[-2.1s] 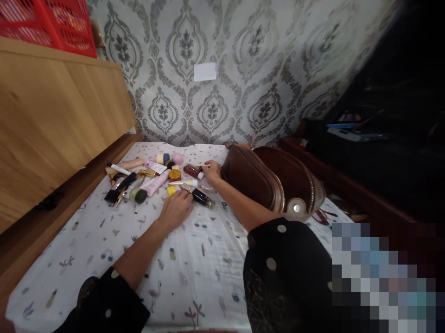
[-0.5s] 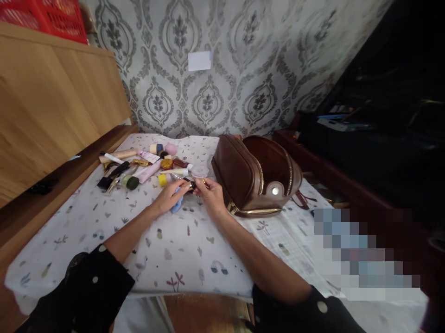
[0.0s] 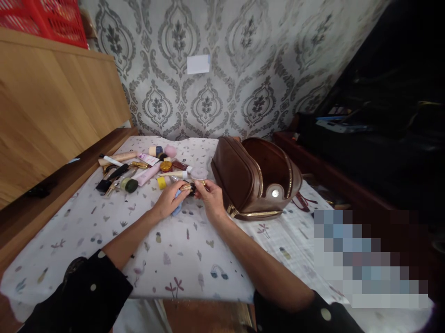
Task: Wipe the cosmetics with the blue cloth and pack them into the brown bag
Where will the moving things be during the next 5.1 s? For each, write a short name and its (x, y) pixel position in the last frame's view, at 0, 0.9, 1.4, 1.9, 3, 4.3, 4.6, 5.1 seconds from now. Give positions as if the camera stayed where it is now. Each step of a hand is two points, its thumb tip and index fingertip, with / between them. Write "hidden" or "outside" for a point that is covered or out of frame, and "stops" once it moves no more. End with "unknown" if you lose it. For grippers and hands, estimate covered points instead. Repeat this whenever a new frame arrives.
blue cloth: (177, 205) (178, 199) (175, 201) (174, 203) (177, 199) (180, 197) (179, 198) (177, 195)
small dark bottle with gold cap: (191, 187) (190, 188) (188, 192) (184, 193) (181, 179) (195, 184) (190, 186) (188, 187)
left hand: (189, 189)/(189, 190) (183, 184)/(185, 179) (182, 182)/(182, 187) (180, 180)/(179, 189) (188, 189)/(185, 184) (181, 179)/(185, 179) (187, 183)/(188, 182) (185, 179)/(183, 182)
right hand: (194, 180)/(195, 186) (186, 193)/(186, 194) (184, 199)/(186, 188) (180, 198)/(182, 199) (183, 193)/(186, 190) (180, 194)/(186, 187) (181, 196)/(186, 188) (188, 186)/(189, 184)

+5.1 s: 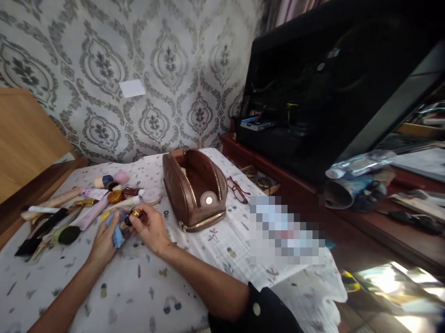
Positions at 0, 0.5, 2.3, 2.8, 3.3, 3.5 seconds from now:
blue cloth: (117, 231) (107, 234) (128, 217) (126, 216) (129, 213) (128, 217)
small dark bottle with gold cap: (131, 217) (125, 221) (137, 225) stops
left hand: (121, 212)/(127, 213) (111, 212)/(118, 218) (129, 225)/(139, 209) (124, 227)/(138, 208) stops

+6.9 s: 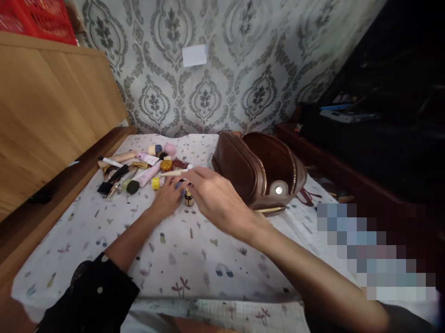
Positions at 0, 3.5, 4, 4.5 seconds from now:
right hand: (190, 188)/(181, 189) (198, 193)/(173, 201) unknown

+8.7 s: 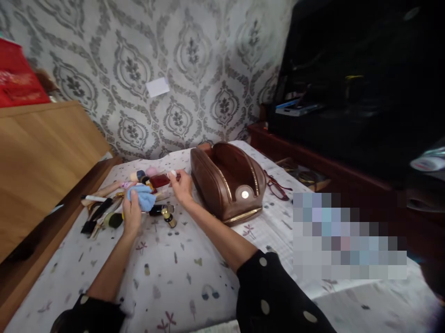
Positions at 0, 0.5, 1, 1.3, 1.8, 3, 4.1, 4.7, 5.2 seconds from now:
blue cloth: (143, 197) (134, 197) (153, 221) (150, 210) (148, 209) (159, 219) (149, 234) (165, 216) (151, 226)
small dark bottle with gold cap: (169, 217) (169, 217) (169, 217) (165, 204) hidden hidden hidden hidden hidden
red bottle with white cap: (161, 180) (148, 195) (167, 186) (169, 184) (163, 195) (173, 211) (164, 218) (172, 211) (163, 213)
left hand: (132, 189)/(139, 183) (138, 185)/(138, 181) (168, 219)/(167, 209) (155, 198)/(156, 197) (148, 198)/(148, 193) (163, 224)/(166, 208) (149, 230)/(155, 223) (168, 222)/(167, 205) (154, 214)/(156, 216)
right hand: (169, 172)/(170, 174) (147, 194)/(153, 192) (183, 184)/(184, 184) (185, 183)/(186, 184) (176, 191)/(176, 190) (178, 195)/(179, 202) (167, 206)/(169, 203) (170, 201)/(177, 206) (167, 204)/(170, 203)

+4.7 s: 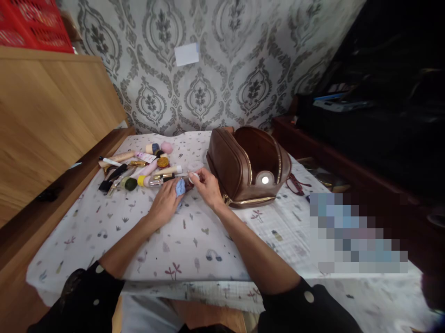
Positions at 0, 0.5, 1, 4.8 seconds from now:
blue cloth: (180, 188) (167, 193) (156, 181) (209, 145)
red bottle with white cap: (188, 183) (181, 183) (175, 174) hidden
left hand: (182, 193)/(183, 178) (172, 183)/(172, 185) (163, 158)/(166, 172) (233, 154)/(231, 151)
right hand: (189, 174)/(194, 180) (188, 175)/(189, 175) (192, 164)/(194, 166) unknown

